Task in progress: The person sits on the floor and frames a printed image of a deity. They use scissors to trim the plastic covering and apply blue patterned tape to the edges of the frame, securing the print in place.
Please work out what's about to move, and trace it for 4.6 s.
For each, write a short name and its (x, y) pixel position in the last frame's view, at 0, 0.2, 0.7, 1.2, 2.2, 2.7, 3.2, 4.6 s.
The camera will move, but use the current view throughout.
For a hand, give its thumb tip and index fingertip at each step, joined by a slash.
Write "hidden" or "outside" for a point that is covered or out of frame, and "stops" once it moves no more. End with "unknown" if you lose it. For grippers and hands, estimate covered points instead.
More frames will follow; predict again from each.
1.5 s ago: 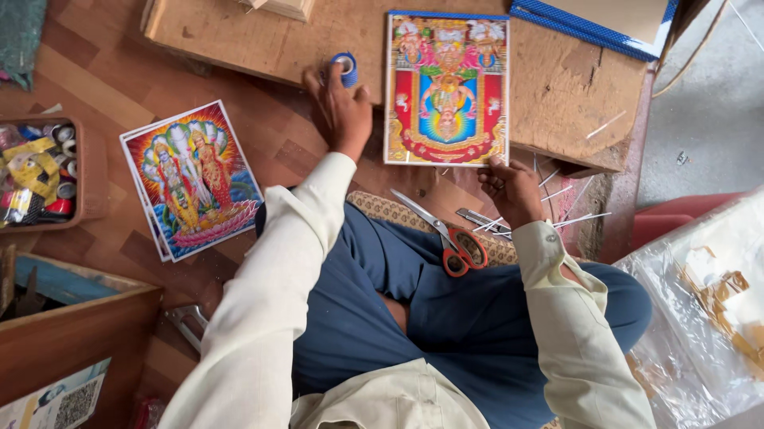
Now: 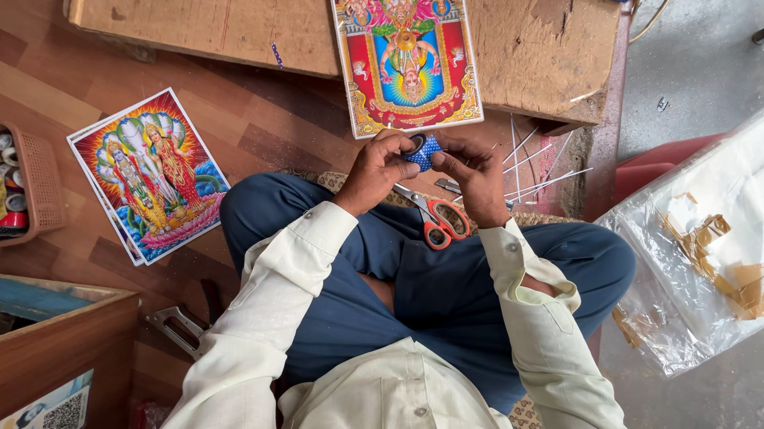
blue patterned tape roll: (420, 151) (418, 156) (411, 161) (324, 155) (332, 147) stops
left hand: (416, 168)/(416, 152) (420, 171)/(414, 163) (425, 174)/(408, 171) (357, 155)/(329, 162) (357, 142)/(349, 145) (360, 145)/(350, 145) (359, 140)/(351, 141) (358, 138)/(354, 139)
right hand: (436, 157)/(435, 144) (436, 156)/(434, 156) (435, 154)/(439, 157) (481, 129)/(482, 137) (484, 119)/(485, 131) (484, 119)/(484, 132) (483, 119)/(483, 132) (484, 112)/(484, 117)

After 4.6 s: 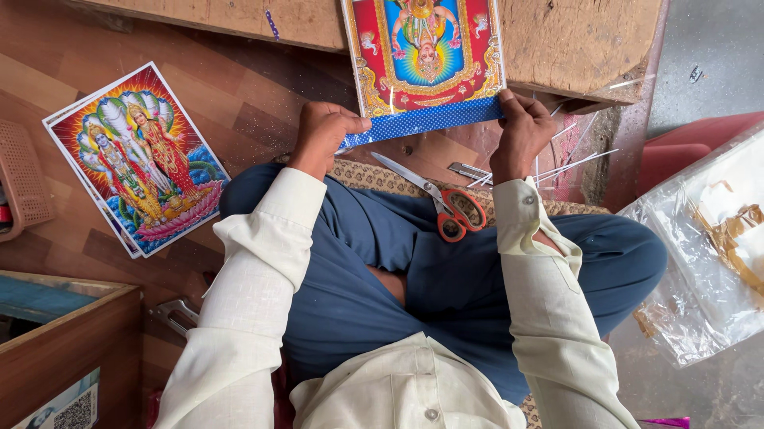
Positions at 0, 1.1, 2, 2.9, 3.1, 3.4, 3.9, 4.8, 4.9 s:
framed deity picture: (421, 38) (421, 38) (421, 38) (421, 38) (421, 38) (421, 38) (479, 25) (466, 131) (463, 135)
blue patterned tape roll: (341, 135) (367, 130) (365, 128) (354, 106) (319, 39) outside (293, 9) stops
orange-handled scissors: (436, 194) (436, 194) (405, 208) (406, 200) (427, 197) (436, 209) stops
left hand: (367, 122)/(362, 123) (386, 118)/(387, 118) (376, 110)/(376, 119) (351, 89)/(351, 98) (337, 41)/(313, 11) (319, 4)/outside (351, 20)/outside (402, 80)/(392, 66) (401, 77)/(392, 64)
right hand: (508, 90)/(507, 96) (504, 121)/(504, 129) (404, 221)/(397, 221) (401, 223)/(407, 193) (447, 231)/(440, 197) (424, 146)/(417, 134) (461, 102)/(469, 97) (561, 106)/(565, 91) (556, 106)/(562, 90)

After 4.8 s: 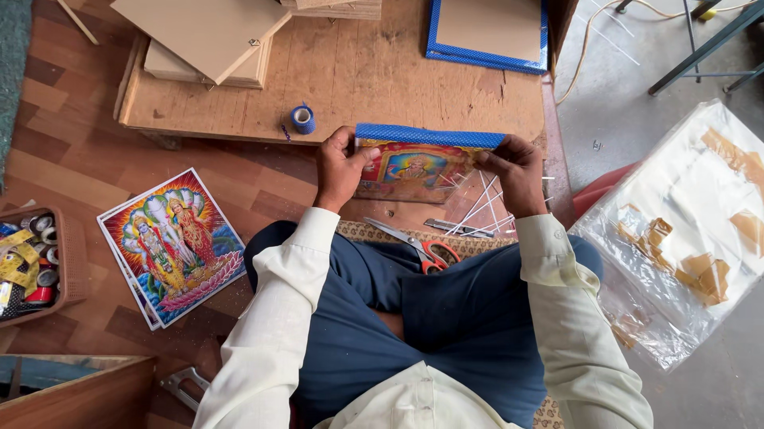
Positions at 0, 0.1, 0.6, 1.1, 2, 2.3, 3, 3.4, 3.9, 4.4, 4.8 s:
framed deity picture: (420, 161) (418, 162) (418, 166) (400, 169) (412, 169) (417, 162) (412, 151) (414, 152) (423, 167) stops
utility knife: (458, 229) (458, 229) (458, 229) (458, 229) (458, 229) (458, 229) (445, 226) (444, 218) (507, 230) (452, 201) (451, 204)
left hand: (378, 146)/(370, 139) (377, 143)/(370, 136) (372, 137)/(370, 144) (371, 145)/(368, 152) (369, 137)/(369, 148) (369, 138)/(369, 148) (367, 123)/(366, 134) (367, 125)/(366, 136) (370, 153)/(370, 160) (370, 160)/(372, 167) (371, 162)/(371, 167)
right hand: (484, 152)/(484, 144) (480, 152)/(482, 143) (483, 147)/(484, 151) (421, 159)/(427, 145) (461, 156)/(470, 158) (473, 137)/(479, 140) (443, 228)/(446, 221) (440, 206)/(438, 199) (512, 214)/(509, 200) (454, 214)/(455, 184) (453, 217)/(452, 186)

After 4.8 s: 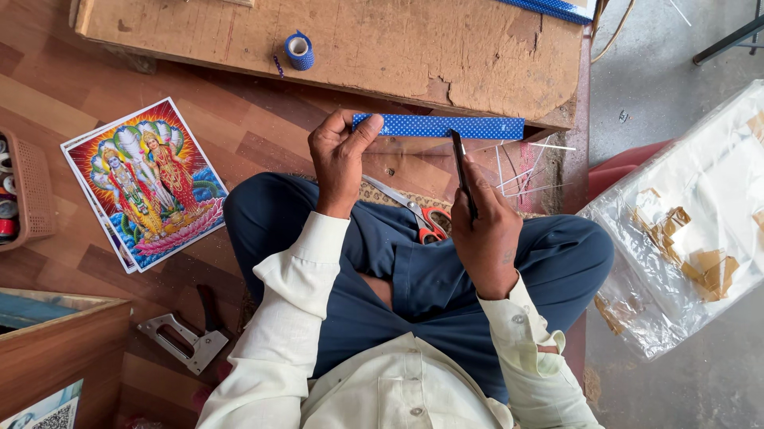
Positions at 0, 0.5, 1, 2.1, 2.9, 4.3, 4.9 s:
framed deity picture: (437, 129) (436, 128) (436, 127) (436, 135) (435, 141) (416, 129) (427, 119)
utility knife: (463, 176) (461, 174) (458, 164) (428, 198) (515, 155) (467, 180) (467, 180)
left hand: (375, 116)/(375, 123) (374, 117)/(374, 126) (376, 117)/(375, 126) (377, 125)/(374, 137) (376, 133)/(373, 145) (373, 92)/(376, 109) (375, 97)/(372, 110)
right hand: (464, 191)/(468, 156) (467, 190)/(467, 152) (466, 178)/(460, 140) (427, 196)/(446, 150) (514, 156)/(547, 131) (414, 105)/(425, 108) (405, 119)/(401, 108)

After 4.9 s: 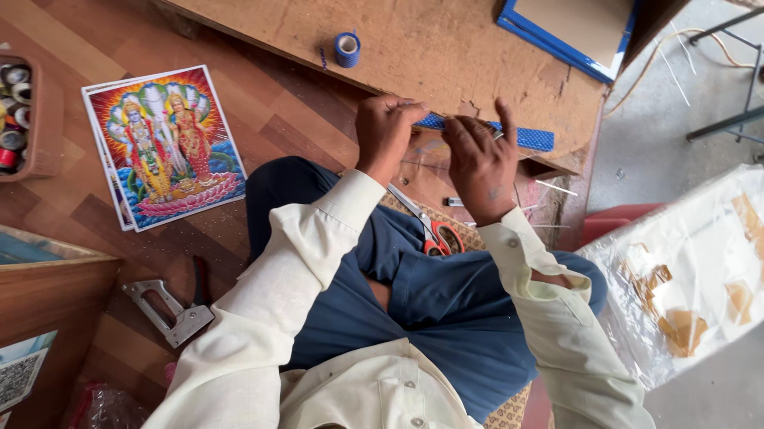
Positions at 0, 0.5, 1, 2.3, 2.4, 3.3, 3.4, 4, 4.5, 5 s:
framed deity picture: (468, 136) (474, 129) (499, 144) (489, 127) (486, 126) (489, 131) (487, 130) (485, 132) stops
left hand: (422, 106)/(417, 118) (435, 120)/(435, 98) (507, 150)/(493, 106) (469, 118)/(480, 106) (467, 115)/(478, 106) (481, 116)/(472, 107) (477, 116)/(471, 108) (467, 120)/(489, 103) (464, 116)/(490, 100) (470, 110)/(487, 83)
right hand: (447, 132)/(447, 120) (452, 129)/(454, 118) (538, 138)/(532, 142) (489, 133)/(487, 120) (485, 125)/(490, 114) (477, 157)/(491, 162) (438, 170)/(459, 174) (417, 184)/(445, 172) (421, 187)/(445, 166) (432, 177)/(449, 171)

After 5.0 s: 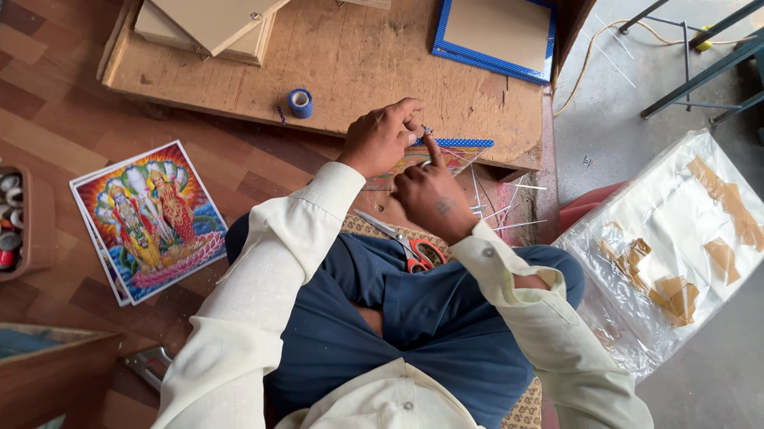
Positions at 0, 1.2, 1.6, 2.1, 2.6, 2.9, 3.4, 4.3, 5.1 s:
framed deity picture: (420, 153) (420, 168) (424, 163) (417, 163) (455, 122) (413, 129) (410, 111) stops
blue patterned tape roll: (300, 104) (300, 104) (300, 104) (300, 104) (298, 101) (299, 103) (388, 153) (405, 192) (320, 182)
left hand: (412, 135)/(421, 109) (425, 141)/(417, 142) (421, 154)/(427, 142) (396, 148)/(384, 143) (306, 88)/(287, 78) (314, 114)/(303, 95) (388, 162)/(386, 150) (415, 198)/(405, 197) (349, 171)/(326, 172)
right hand: (392, 200)/(406, 192) (423, 163)/(427, 150) (430, 158)/(428, 147) (468, 153)/(465, 141) (548, 146)/(532, 149) (482, 156)/(468, 156) (466, 156)/(457, 163) (422, 186)/(419, 190) (479, 167)/(477, 173)

